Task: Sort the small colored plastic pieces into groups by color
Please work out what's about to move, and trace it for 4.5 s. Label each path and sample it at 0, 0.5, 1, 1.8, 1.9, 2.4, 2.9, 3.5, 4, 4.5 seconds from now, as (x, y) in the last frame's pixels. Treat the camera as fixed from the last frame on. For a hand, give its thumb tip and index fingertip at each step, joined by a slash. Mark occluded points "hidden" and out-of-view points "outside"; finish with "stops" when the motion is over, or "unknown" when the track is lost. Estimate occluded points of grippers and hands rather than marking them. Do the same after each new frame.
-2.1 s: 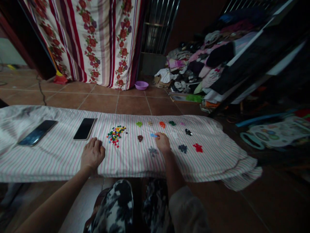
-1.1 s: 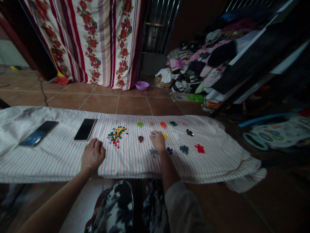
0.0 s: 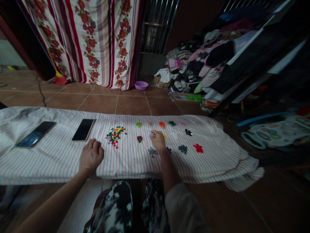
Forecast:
light blue plastic piece: hidden hidden hidden hidden hidden hidden hidden (112, 137) (139, 129) (157, 133)
right hand: (152, 136)/(150, 132) (151, 135)/(149, 133) (151, 134)/(150, 132) (150, 130)/(148, 127) (146, 130)/(143, 127) (119, 137)/(115, 136) (108, 143)/(107, 143) (112, 138)/(110, 138) (141, 131)/(136, 129) (157, 134)/(154, 132)

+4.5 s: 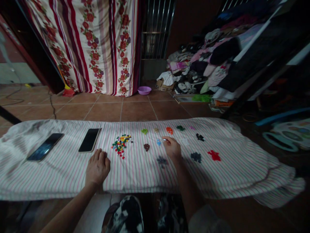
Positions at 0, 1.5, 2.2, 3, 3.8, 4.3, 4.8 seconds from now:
light blue plastic piece: (164, 140) (157, 141) (158, 143) (159, 142) hidden hidden hidden
right hand: (165, 142)/(161, 138) (155, 142)/(155, 141) (156, 143)/(156, 143) (156, 141)/(155, 142) (117, 146)/(116, 147) (113, 148)/(113, 148) (114, 146)/(114, 147)

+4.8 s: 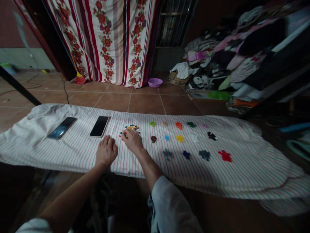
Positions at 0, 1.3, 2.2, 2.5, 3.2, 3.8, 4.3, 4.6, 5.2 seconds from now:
light blue plastic piece: (124, 133) (170, 139) (170, 138) hidden hidden hidden hidden hidden hidden
dark green plastic piece: hidden hidden hidden hidden hidden hidden hidden (133, 133) (162, 128)
right hand: (123, 135)/(123, 135) (172, 141)/(169, 140) (171, 141)/(169, 138) (172, 140)/(169, 137) (154, 134)/(151, 134) (132, 137)/(131, 136) (133, 136)/(131, 135) (135, 137)/(131, 136) (163, 131)/(159, 129)

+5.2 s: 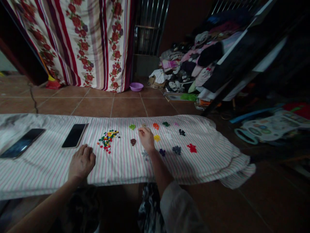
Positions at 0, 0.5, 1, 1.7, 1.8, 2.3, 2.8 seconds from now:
dark green plastic piece: (140, 130) (168, 125) (169, 125) hidden hidden hidden hidden
right hand: (141, 132)/(137, 131) (169, 127)/(167, 125) (170, 127)/(167, 126) (160, 127)/(157, 126) (150, 128)/(147, 128) (119, 135)/(115, 135) (120, 137)/(118, 137)

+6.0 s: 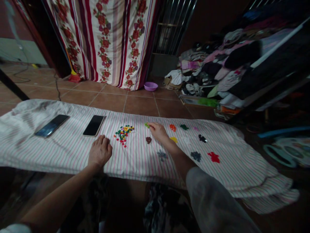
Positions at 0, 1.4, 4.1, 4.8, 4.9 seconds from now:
right hand: (151, 128)/(146, 125) (132, 130)/(131, 130) unknown

